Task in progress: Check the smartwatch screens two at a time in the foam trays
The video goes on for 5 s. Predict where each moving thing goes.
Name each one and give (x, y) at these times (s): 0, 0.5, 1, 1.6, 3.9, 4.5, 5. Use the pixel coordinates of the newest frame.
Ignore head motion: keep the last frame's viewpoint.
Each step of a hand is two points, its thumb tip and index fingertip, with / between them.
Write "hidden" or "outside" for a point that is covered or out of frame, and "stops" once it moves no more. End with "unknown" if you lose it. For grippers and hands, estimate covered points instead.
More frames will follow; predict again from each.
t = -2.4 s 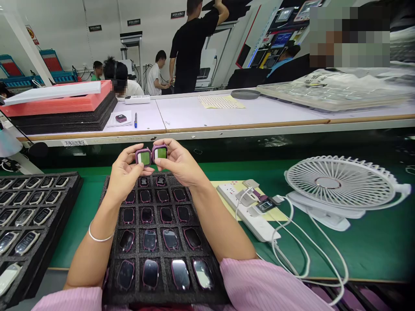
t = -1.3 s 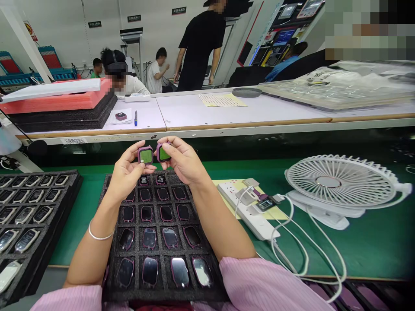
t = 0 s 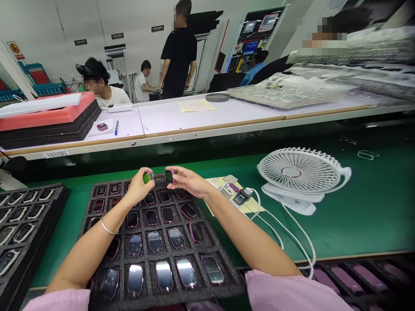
purple smartwatch: (148, 178) (163, 178) (161, 182) stops
purple smartwatch: (99, 206) (99, 206) (99, 207) (100, 207) hidden (127, 191) (120, 189)
purple smartwatch: (115, 203) (115, 203) (115, 203) (112, 205) hidden hidden (129, 189)
left hand: (152, 181)/(152, 173) (168, 184)/(163, 175) (118, 192)/(114, 188) (103, 210)/(100, 206) unknown
right hand: (170, 177)/(165, 169) (175, 183)/(168, 171) (167, 184)/(162, 177) (115, 209)/(115, 204) unknown

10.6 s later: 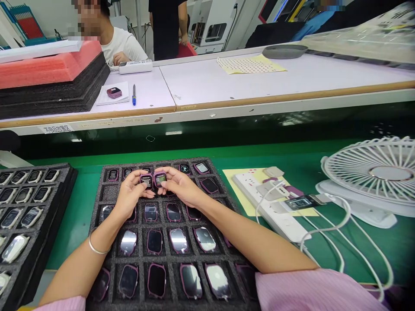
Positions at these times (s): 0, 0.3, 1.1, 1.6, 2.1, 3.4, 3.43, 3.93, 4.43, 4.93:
purple smartwatch: (147, 181) (146, 181) (148, 184) (147, 182) (147, 182) hidden hidden (137, 184) (142, 183) (143, 180)
purple smartwatch: (160, 180) (160, 179) (162, 181) (161, 179) (160, 180) (170, 218) (177, 227) (181, 206) (161, 179) (159, 181)
right hand: (159, 184)/(155, 172) (159, 184)/(155, 172) (158, 181)/(156, 174) (159, 186)/(155, 174) (159, 183)/(155, 173) (179, 245)/(158, 204) (190, 270)/(164, 221) (193, 230)/(171, 188) (160, 174)/(156, 170) (158, 181)/(154, 173)

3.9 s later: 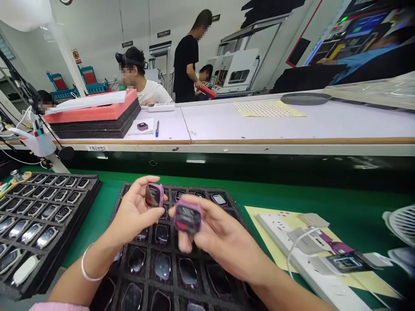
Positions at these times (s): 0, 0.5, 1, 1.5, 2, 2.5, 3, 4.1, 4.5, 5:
purple smartwatch: (154, 195) (158, 202) (158, 199) (159, 199) (160, 199) (159, 198) (160, 200) (164, 203) (163, 203) (161, 197)
purple smartwatch: (187, 217) (176, 201) (173, 203) (174, 199) (174, 199) (174, 199) (173, 201) (177, 201) (177, 201) (174, 197)
left hand: (167, 210)/(158, 181) (167, 210)/(160, 196) (163, 204)/(158, 189) (164, 206)/(160, 187) (165, 207)/(159, 187) (165, 206)/(159, 188) (165, 208)/(160, 190) (165, 205)/(164, 192) (163, 207)/(164, 192) (160, 199)/(161, 185)
right hand: (195, 237)/(181, 202) (175, 196)/(172, 192) (173, 202)/(170, 194) (175, 208)/(170, 191) (174, 207)/(170, 191) (174, 208)/(170, 191) (174, 209)/(170, 191) (173, 204)/(172, 195) (174, 208)/(172, 194) (177, 189)/(171, 187)

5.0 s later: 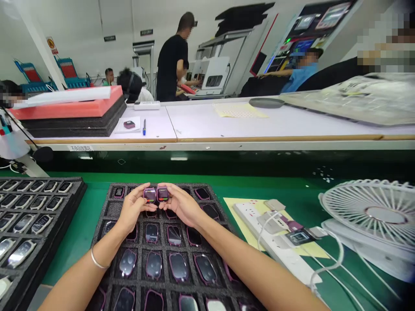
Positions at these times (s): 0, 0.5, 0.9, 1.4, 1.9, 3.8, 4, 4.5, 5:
purple smartwatch: (150, 195) (145, 116) (142, 63) (145, 83) (141, 137) (118, 179) (141, 207) (116, 205) (115, 206)
purple smartwatch: (163, 194) (173, 107) (187, 27) hidden (170, 133) (203, 186) (164, 207) (141, 206) (132, 207)
left hand: (149, 198)/(150, 183) (152, 130)/(145, 97) (159, 87)/(141, 35) (161, 105)/(145, 57) (154, 144)/(144, 118) (117, 182)/(123, 168) (144, 199)/(145, 190) (118, 213)/(118, 195) (120, 208)/(119, 194)
right hand: (165, 187)/(159, 185) (171, 115)/(166, 100) (179, 83)/(172, 39) (180, 99)/(173, 60) (167, 141)/(161, 121) (198, 184)/(181, 177) (161, 200)/(161, 197) (143, 218)/(138, 199) (135, 208)/(136, 196)

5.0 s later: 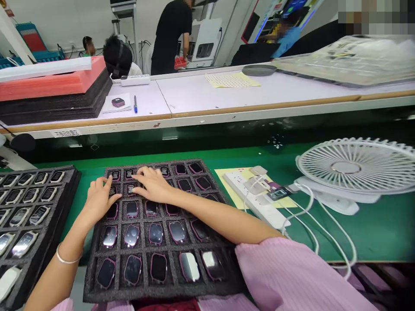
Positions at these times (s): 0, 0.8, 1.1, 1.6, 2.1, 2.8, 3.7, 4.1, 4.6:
purple smartwatch: hidden (152, 168) (155, 164) (144, 176) (143, 183) stops
purple smartwatch: hidden (172, 174) (201, 181) (159, 175) (158, 183) stops
left hand: (119, 191)/(116, 178) (160, 170)/(151, 165) (165, 170)/(161, 163) (150, 180)/(149, 171) (149, 184)/(147, 174) stops
right hand: (134, 189)/(134, 178) (167, 176)/(170, 173) (192, 176)/(189, 175) (162, 179)/(154, 169) (163, 185)/(152, 174) (165, 185)/(154, 175) stops

